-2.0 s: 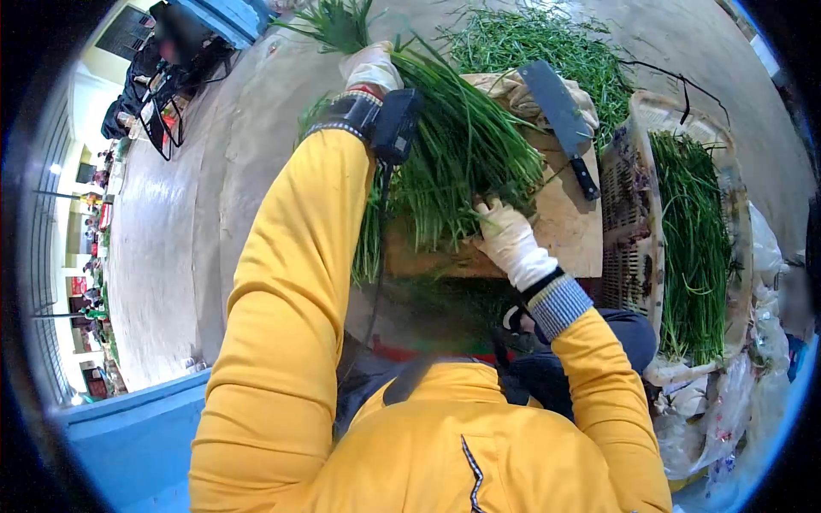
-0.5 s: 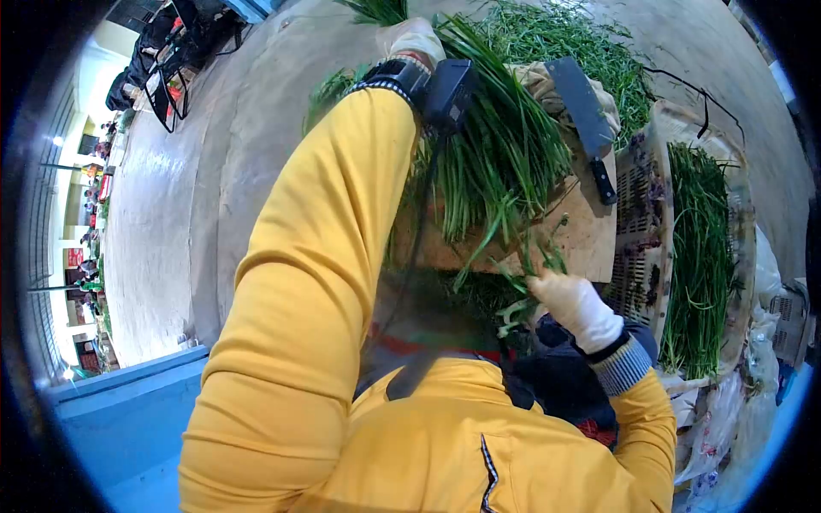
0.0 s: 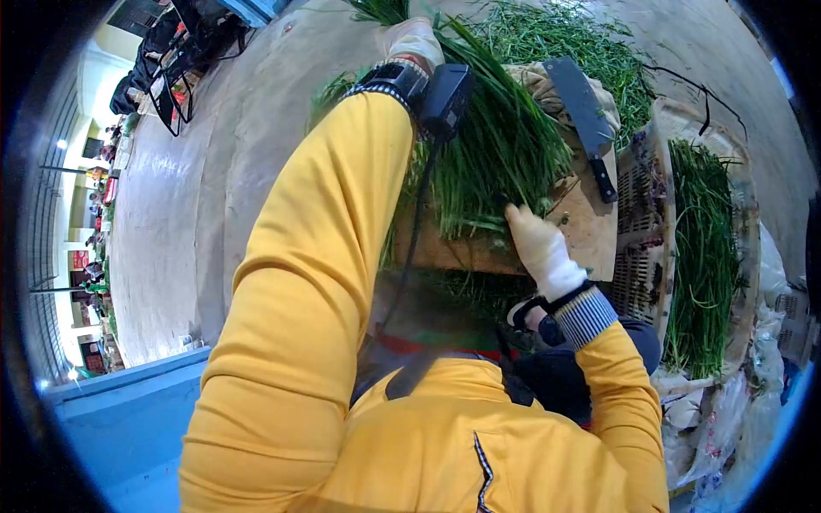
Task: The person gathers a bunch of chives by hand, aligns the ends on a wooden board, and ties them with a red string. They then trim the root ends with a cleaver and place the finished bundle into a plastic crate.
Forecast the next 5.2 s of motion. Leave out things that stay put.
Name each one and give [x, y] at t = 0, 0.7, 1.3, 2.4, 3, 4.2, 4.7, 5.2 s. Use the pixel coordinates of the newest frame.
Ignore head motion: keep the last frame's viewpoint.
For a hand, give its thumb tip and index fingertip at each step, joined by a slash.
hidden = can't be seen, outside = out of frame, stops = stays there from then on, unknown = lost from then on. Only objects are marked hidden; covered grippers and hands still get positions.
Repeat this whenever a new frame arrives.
large bunch of green chives: [488, 126] [481, 121] [495, 118] [496, 113] [484, 111] [467, 137] [463, 138] [449, 142]
left hand: [430, 40]/[421, 32] [424, 41]/[416, 34] [418, 29]/[410, 24] [438, 8]/[427, 9] [419, 43]/[428, 5] [417, 35]/[423, 43] [411, 49]/[429, 56] [387, 55]/[397, 57]
right hand: [521, 225]/[517, 216] [661, 59]/[641, 21] [486, 285]/[476, 280] [423, 218]/[428, 217] [601, 311]/[596, 309] [605, 332]/[591, 340] [530, 246]/[539, 251] [655, 126]/[654, 88]

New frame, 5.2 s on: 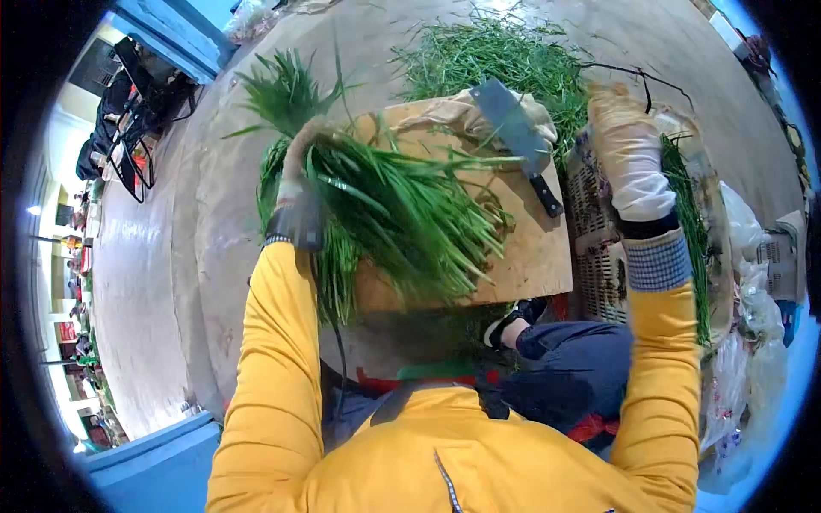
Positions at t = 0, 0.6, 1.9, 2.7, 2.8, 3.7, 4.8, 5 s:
left hand: [313, 122]/[323, 121] [297, 133]/[310, 136] [306, 135]/[322, 134] [309, 132]/[324, 121] [312, 132]/[327, 119] [313, 125]/[326, 116] [340, 111]/[345, 116] [340, 112]/[347, 117]
right hand: [579, 140]/[574, 101] [521, 340]/[513, 336] [451, 245]/[454, 232] [468, 298]/[458, 288] [504, 311]/[501, 303] [438, 282]/[440, 278] [475, 251]/[469, 215] [460, 250]/[459, 216]

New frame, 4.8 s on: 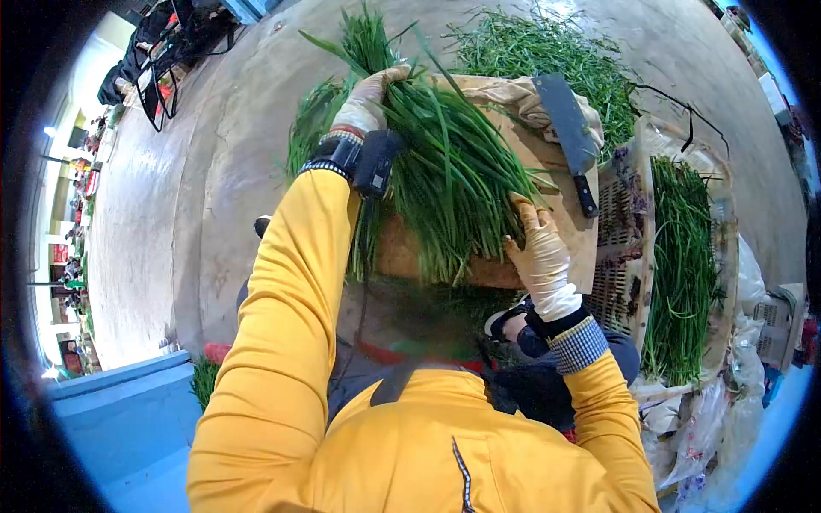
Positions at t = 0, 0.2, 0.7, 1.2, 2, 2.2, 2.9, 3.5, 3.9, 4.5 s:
large bunch of green chives: [439, 154] [438, 155] [438, 153] [443, 156] [460, 155] [464, 155] [469, 156] [460, 150] [455, 146] [447, 151]
left hand: [405, 63]/[409, 70] [408, 62]/[412, 69] [408, 65]/[413, 69] [405, 64]/[410, 67] [410, 85]/[406, 79] [408, 89]/[404, 83] [409, 83]/[401, 77] [421, 51]/[416, 61] [419, 57]/[412, 66] [419, 65]/[413, 73]
right hand: [512, 232]/[516, 195] [498, 228]/[506, 193] [498, 237]/[498, 232] [584, 184]/[583, 167] [612, 156]/[590, 156] [497, 244]/[501, 223] [466, 263]/[478, 265] [520, 379]/[512, 369] [693, 358]/[669, 353] [738, 46]/[729, 20]

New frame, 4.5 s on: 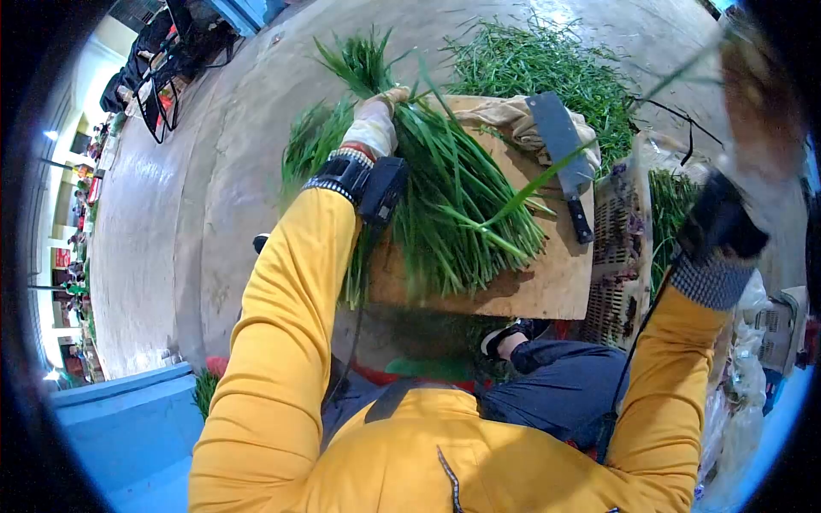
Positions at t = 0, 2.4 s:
right hand: [744, 62]/[734, 32] [580, 327]/[570, 310]

